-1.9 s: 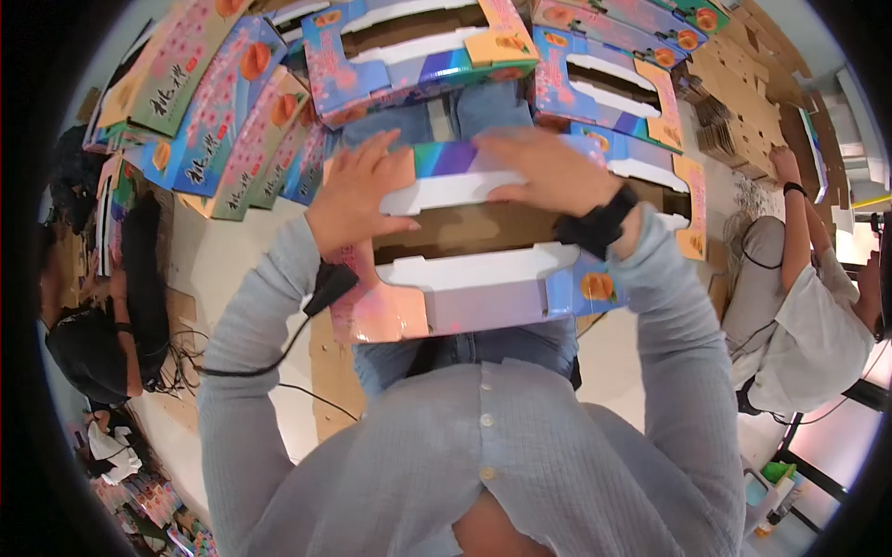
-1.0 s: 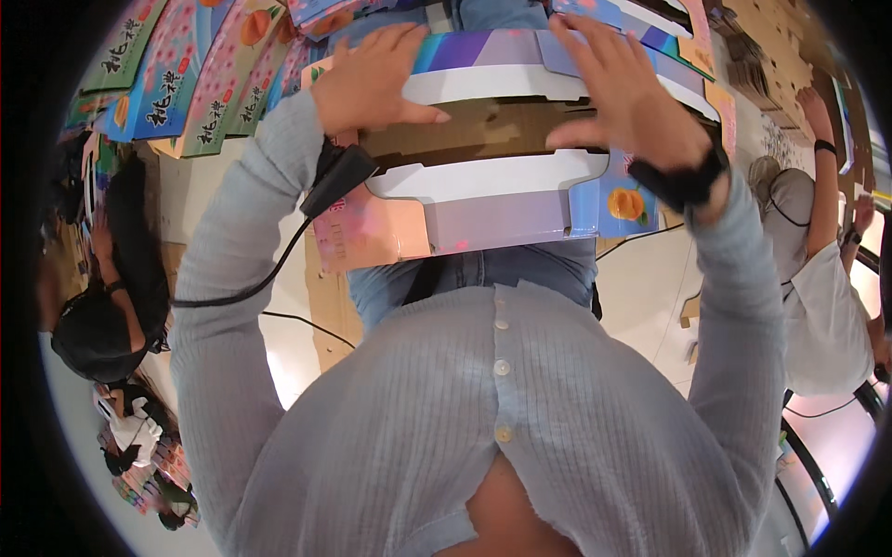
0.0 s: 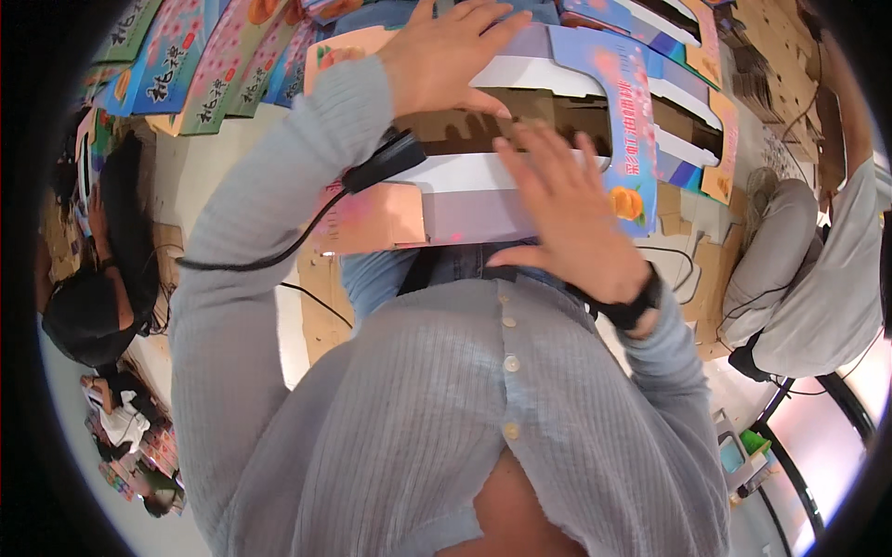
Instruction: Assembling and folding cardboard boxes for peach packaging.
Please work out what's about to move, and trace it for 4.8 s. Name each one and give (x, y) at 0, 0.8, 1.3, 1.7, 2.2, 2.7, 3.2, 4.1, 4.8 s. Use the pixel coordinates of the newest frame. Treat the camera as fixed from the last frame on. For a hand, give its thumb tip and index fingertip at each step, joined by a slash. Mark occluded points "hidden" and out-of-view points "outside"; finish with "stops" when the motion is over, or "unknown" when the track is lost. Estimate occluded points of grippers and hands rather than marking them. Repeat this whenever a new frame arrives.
colorful peach box with orange and blue ends: (485, 134) (483, 122) (493, 124) (493, 125) (631, 11) (681, 6) (652, 11) outside outside
left hand: (490, 98)/(523, 15) (410, 226)/(440, 132) (343, 178)/(303, 118) (343, 181)/(324, 147) (520, 14)/outside (516, 22)/outside (457, 52)/outside unknown
right hand: (499, 254)/(505, 144) (580, 227)/(578, 142) (653, 191)/(660, 158) (648, 189)/(631, 167) (696, 103)/(664, 88) (732, 72)/(710, 72) (690, 54)/(708, 62) (648, 63)/(652, 52) (490, 40)/(484, 13)

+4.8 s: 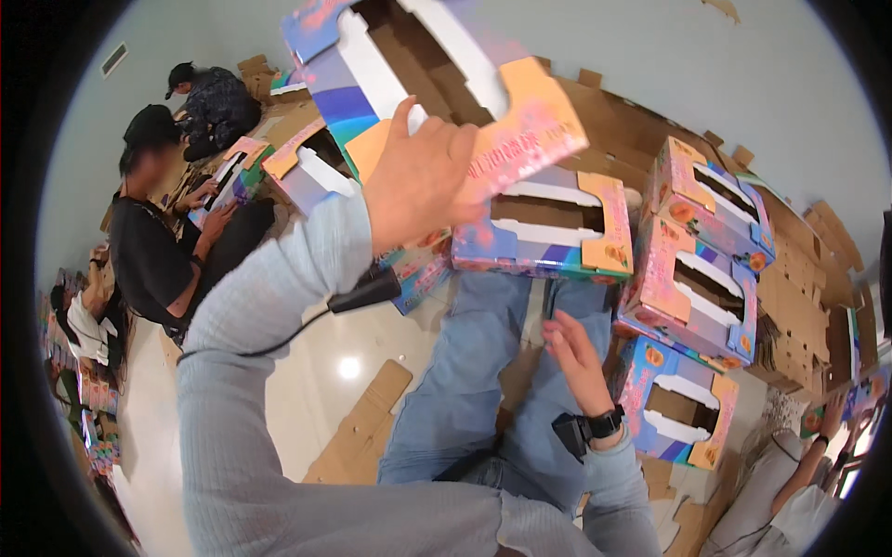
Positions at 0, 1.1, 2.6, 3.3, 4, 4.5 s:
colorful peach box with orange and blue ends: (429, 86) (560, 382) (527, 390) (533, 397) (536, 385) (538, 385)
left hand: (477, 200)/(467, 133) (382, 244)/(397, 211) (559, 413)/(567, 394) (590, 383)/(615, 341) (465, 442)/(508, 389) (469, 441)/(509, 389)
right hand: (553, 338)/(557, 313) (665, 421)/(647, 413) (535, 481)/(575, 414) (516, 475)/(550, 415) (552, 464)/(570, 404) (533, 464)/(566, 399)

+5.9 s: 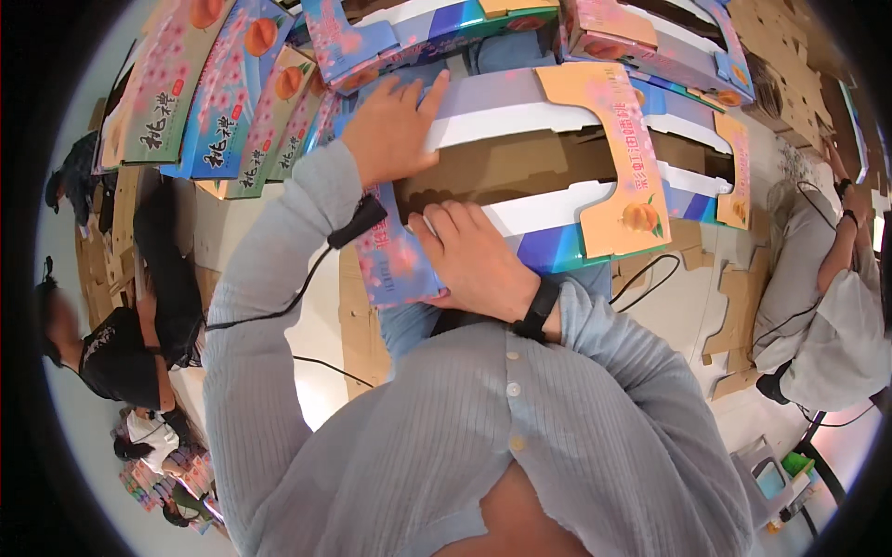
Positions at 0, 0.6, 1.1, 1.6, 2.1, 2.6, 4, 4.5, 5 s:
colorful peach box with orange and blue ends: (505, 174) (512, 176) (514, 174) (515, 178) (508, 177) (530, 127) stops
left hand: (429, 147)/(446, 69) (554, 135)/(559, 66) (548, 118)/(547, 64) (575, 169)/(597, 109) (588, 234)/(577, 206) (612, 212)/(622, 180) (597, 215)/(614, 190) (600, 208)/(612, 182) (590, 213)/(604, 184)
right hand: (431, 290)/(420, 215) (496, 290)/(513, 194) (495, 289)/(508, 191) (571, 249)/(609, 173) (613, 250)/(633, 223) (632, 229)/(635, 184) (595, 231)/(606, 191) stops

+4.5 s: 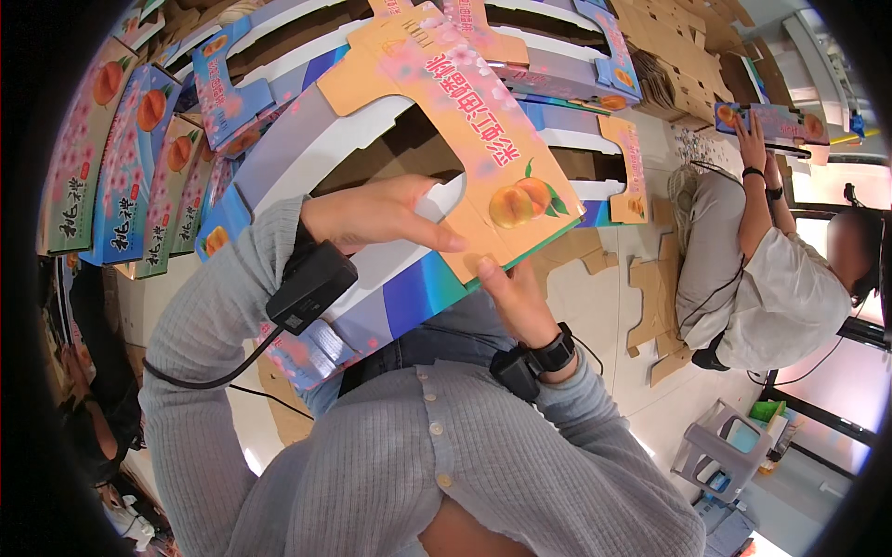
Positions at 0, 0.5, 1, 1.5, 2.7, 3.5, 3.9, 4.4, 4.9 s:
colorful peach box with orange and blue ends: (387, 174) (386, 174) (386, 174) (380, 183) (373, 213) (365, 224) (358, 229) (359, 225) (351, 237)
left hand: (463, 246)/(481, 214) (457, 251)/(474, 217) (465, 252)/(481, 227) (462, 230)/(472, 202) (456, 240)/(467, 230) (372, 237)/(372, 186) (363, 146)/(373, 119) (351, 158)/(366, 122) (438, 310)/(434, 231)
right hand: (476, 258)/(485, 213) (472, 262)/(481, 217) (472, 261)/(476, 221) (473, 239)/(488, 204) (472, 249)/(484, 222) (566, 228)/(566, 211) (498, 207)/(518, 170) (500, 210)/(513, 174) (490, 272)/(511, 229)

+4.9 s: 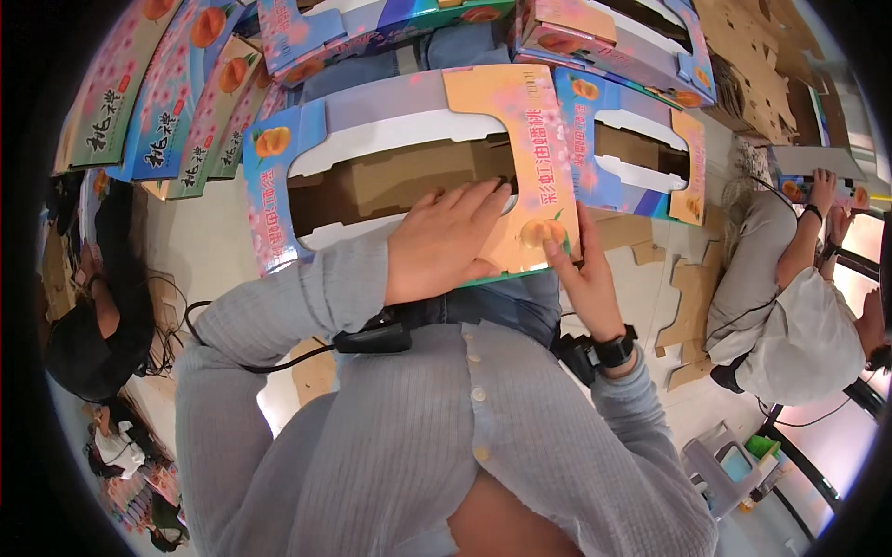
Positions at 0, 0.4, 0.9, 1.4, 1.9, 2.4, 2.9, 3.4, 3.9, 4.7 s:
left hand: (491, 270)/(501, 189) (489, 263)/(510, 182) (338, 178)/(320, 110) (356, 297)/(370, 207) (359, 290)/(374, 199) (395, 156)/(407, 77) (423, 136)/(466, 74) (407, 163)/(431, 81) (390, 316)/(406, 220) (348, 419)/(452, 338)
right hand: (550, 241)/(575, 202) (551, 225)/(546, 205) (548, 222)/(547, 208) (559, 209)/(557, 189) (557, 212)/(557, 193) (383, 293)/(388, 203) (386, 289)/(378, 207) (426, 306)/(406, 223) (493, 289)/(470, 195) (496, 272)/(476, 194)

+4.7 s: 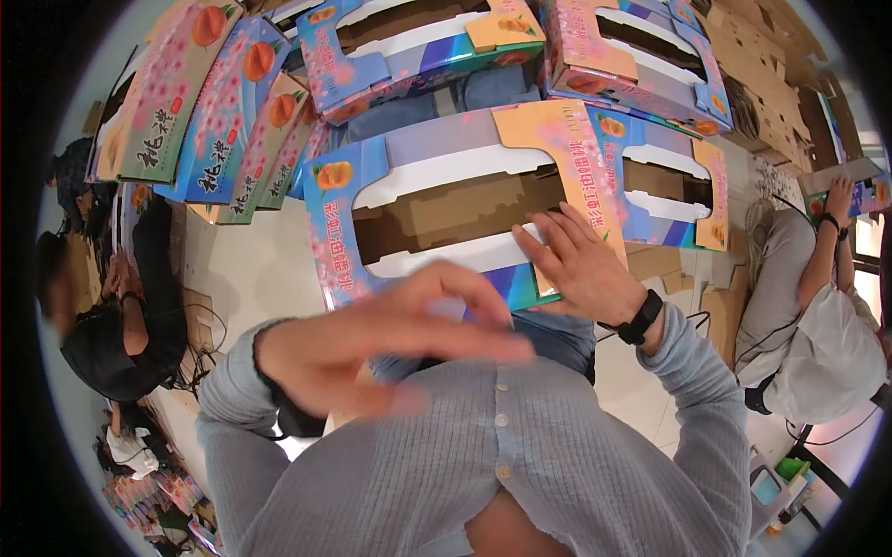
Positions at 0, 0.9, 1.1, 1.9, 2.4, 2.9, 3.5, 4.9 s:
colorful peach box with orange and blue ends: (463, 212) (479, 217) (479, 224) (495, 237) (502, 208) (489, 209) (475, 182) (475, 189)
left hand: (420, 427)/(513, 355) (354, 519)/(453, 378) (401, 389)/(397, 273) (365, 265)/(377, 209) (375, 239)/(389, 144) (370, 303)/(398, 152) (418, 311)/(451, 264) (561, 213)/(558, 204)
right hand: (538, 304)/(519, 231) (560, 317)/(547, 228) (581, 312)/(562, 208) (651, 217)/(632, 168) (643, 155)/(654, 109) (612, 236)/(616, 137) (590, 227)/(580, 201) (572, 235)/(562, 218)

